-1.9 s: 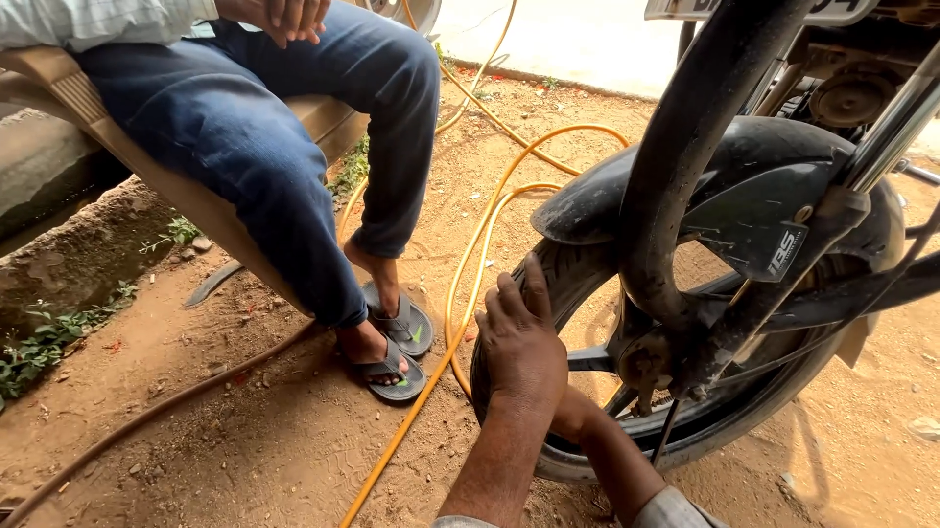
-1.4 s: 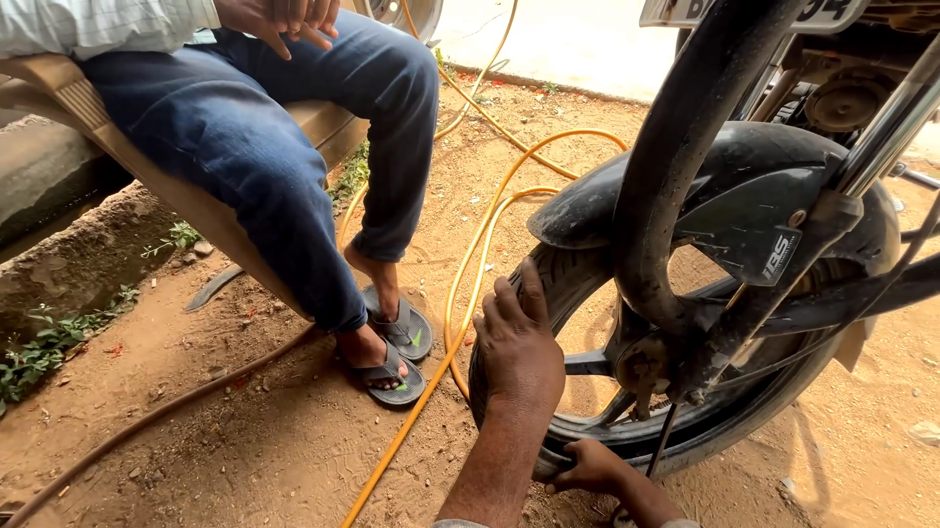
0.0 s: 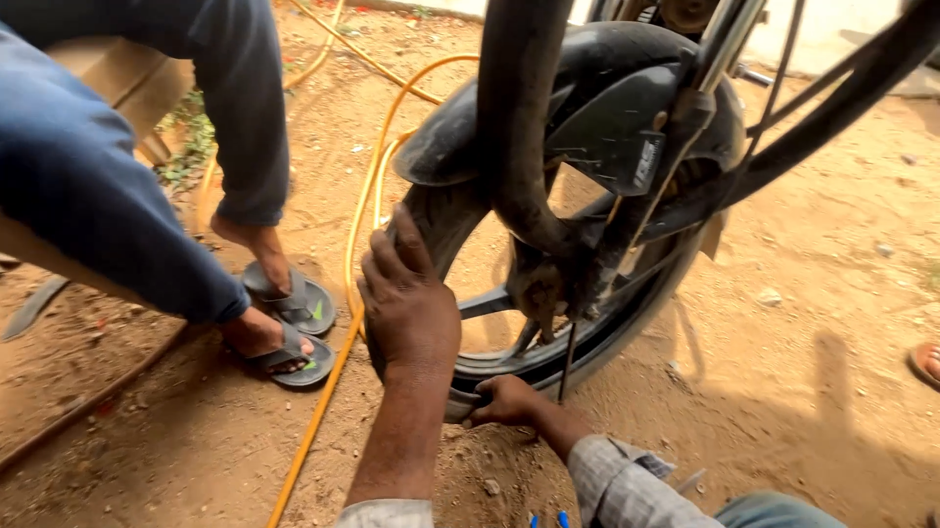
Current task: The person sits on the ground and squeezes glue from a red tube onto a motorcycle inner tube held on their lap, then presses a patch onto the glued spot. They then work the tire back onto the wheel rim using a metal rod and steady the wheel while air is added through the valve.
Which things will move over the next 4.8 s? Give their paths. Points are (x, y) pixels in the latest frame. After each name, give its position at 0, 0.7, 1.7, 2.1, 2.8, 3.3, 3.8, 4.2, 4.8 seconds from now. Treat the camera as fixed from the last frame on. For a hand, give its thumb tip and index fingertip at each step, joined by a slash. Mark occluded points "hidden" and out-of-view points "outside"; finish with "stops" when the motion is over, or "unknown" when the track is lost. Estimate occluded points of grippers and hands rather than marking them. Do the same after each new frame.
left hand: (418, 278)/(392, 207) (440, 282)/(389, 208) (447, 293)/(392, 217) (431, 292)/(381, 216) (428, 293)/(379, 220) (436, 294)/(383, 221) (436, 282)/(379, 218) (436, 302)/(384, 224) (439, 311)/(388, 224)
right hand: (468, 430)/(476, 401) (426, 369)/(420, 363) (461, 430)/(466, 411) (410, 367)/(403, 336) (415, 385)/(413, 359) (475, 433)/(487, 414) (400, 369)/(402, 360) (413, 396)/(409, 389) (403, 360)/(395, 340)

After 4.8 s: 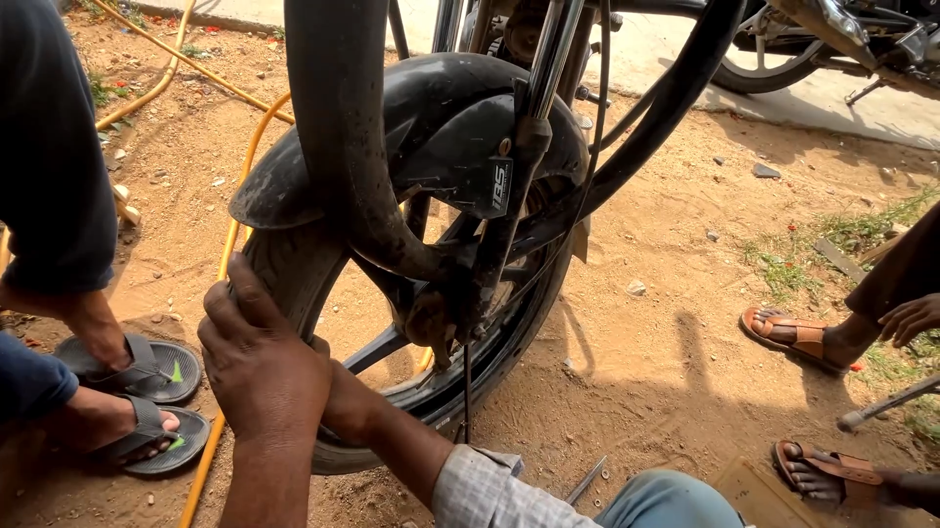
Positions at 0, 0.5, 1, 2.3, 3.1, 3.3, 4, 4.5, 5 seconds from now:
left hand: (310, 343)/(229, 258) (313, 341)/(228, 261) (309, 340)/(228, 261) (321, 306)/(224, 241) (305, 325)/(219, 255) (302, 326)/(215, 256) (309, 324)/(214, 254) (311, 324)/(227, 253) (307, 313)/(207, 263)
right hand: (278, 404)/(269, 382) (313, 473)/(315, 446) (338, 463)/(345, 453) (291, 434)/(301, 417) (356, 461)/(356, 432) (288, 401)/(281, 383) (305, 437)/(305, 401) (374, 460)/(381, 434) (276, 376)/(281, 356)

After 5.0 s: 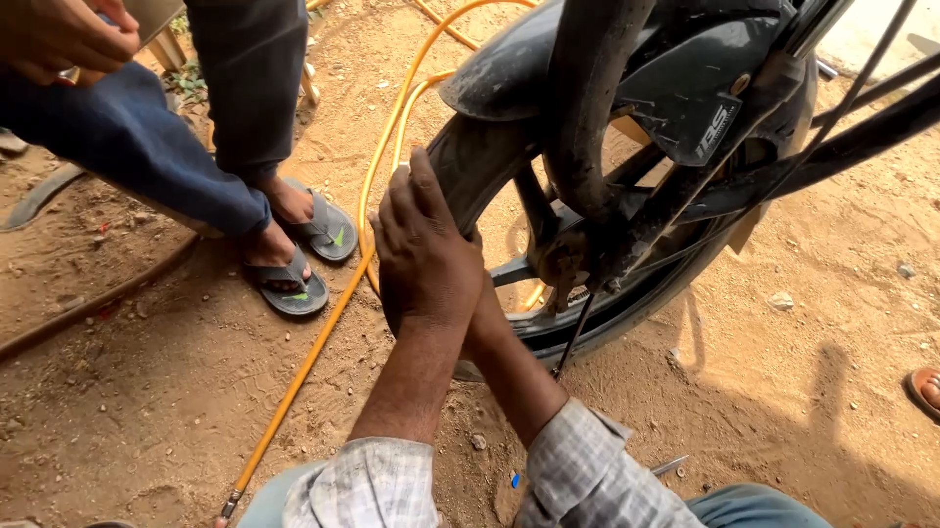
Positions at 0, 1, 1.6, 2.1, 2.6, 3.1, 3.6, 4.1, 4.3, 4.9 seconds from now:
black motorcycle front wheel with tire: (573, 245) (574, 248) (577, 249) (577, 252) (574, 257) (570, 261) (563, 279) (566, 273) (566, 290) (559, 292)
left hand: (470, 226)/(413, 150) (478, 238)/(415, 155) (479, 237)/(413, 154) (486, 235)/(430, 153) (412, 228)/(429, 258) (473, 280)/(464, 312) (475, 274)/(470, 312) (477, 242)/(484, 270) (495, 285)/(478, 313) (478, 295)/(475, 328)
right hand: (421, 279)/(424, 263) (429, 307)/(419, 293) (425, 308)/(423, 286) (474, 394)/(489, 374) (485, 265)/(445, 270) (503, 409)/(485, 387) (566, 320)/(488, 296) (511, 383)/(493, 371) (625, 272)/(544, 249) (642, 270)/(553, 242)

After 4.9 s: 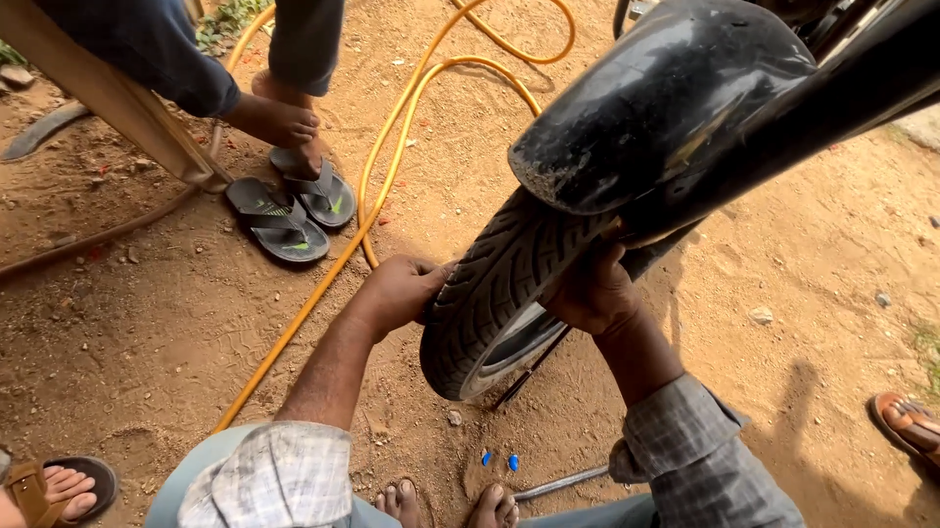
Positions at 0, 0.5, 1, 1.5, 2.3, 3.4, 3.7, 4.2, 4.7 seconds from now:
black motorcycle front wheel with tire: (536, 267) (542, 266) (539, 233) (547, 219) (544, 214) (524, 240) (519, 237) (533, 257) (584, 265)
left hand: (458, 263)/(452, 297) (432, 325)/(429, 337) (549, 355)/(528, 326) (568, 338)/(564, 344) (358, 157)/(349, 165) (325, 344)/(362, 342) (401, 324)/(418, 324) (344, 324)/(374, 346) (394, 303)/(414, 316)
right hand: (616, 249)/(535, 216) (610, 260)/(610, 261) (712, 162)/(654, 174) (723, 150)/(671, 167) (608, 228)/(603, 246) (452, 313)/(465, 303) (560, 202)/(534, 190) (475, 403)/(485, 371) (645, 262)/(583, 225)

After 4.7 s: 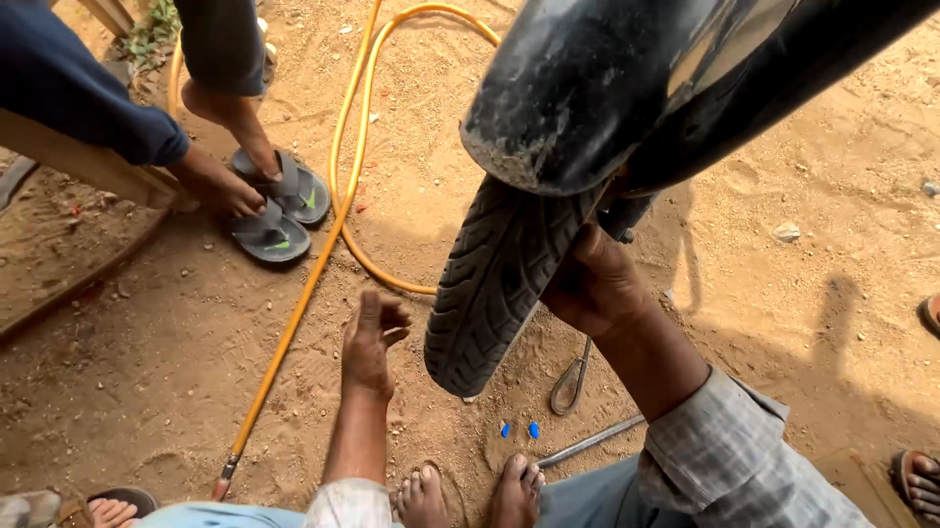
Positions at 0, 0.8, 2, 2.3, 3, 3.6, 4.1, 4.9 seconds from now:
black motorcycle front wheel with tire: (521, 249) (534, 259) (572, 238) (562, 232) (570, 224) (557, 239) (561, 225) (566, 226)
left hand: (358, 304)/(388, 312) (436, 320)/(467, 319) (492, 402)/(445, 358) (494, 385)/(439, 360) (489, 400)/(437, 365) (509, 422)/(426, 354) (482, 393)/(434, 364) (485, 394)/(435, 350)
right hand: (584, 239)/(519, 201) (681, 178)/(666, 194) (670, 127)/(648, 113) (676, 122)/(648, 108) (677, 115)/(654, 104) (696, 115)/(660, 108) (681, 109)/(652, 102) (686, 110)/(658, 106)

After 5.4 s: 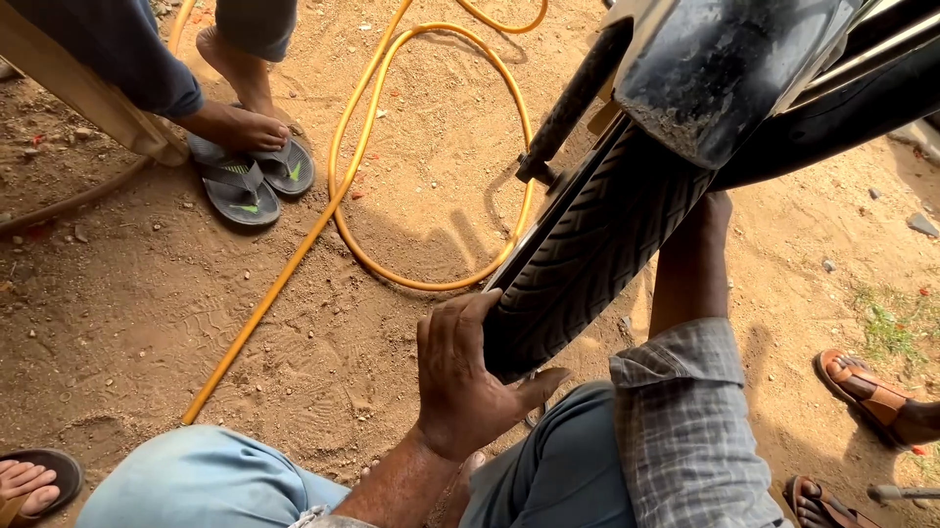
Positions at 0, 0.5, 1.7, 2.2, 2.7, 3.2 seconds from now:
left hand: (563, 375)/(494, 295) (495, 380)/(451, 337) (538, 386)/(473, 314) (499, 386)/(450, 339) (552, 377)/(480, 308) (500, 372)/(446, 333)

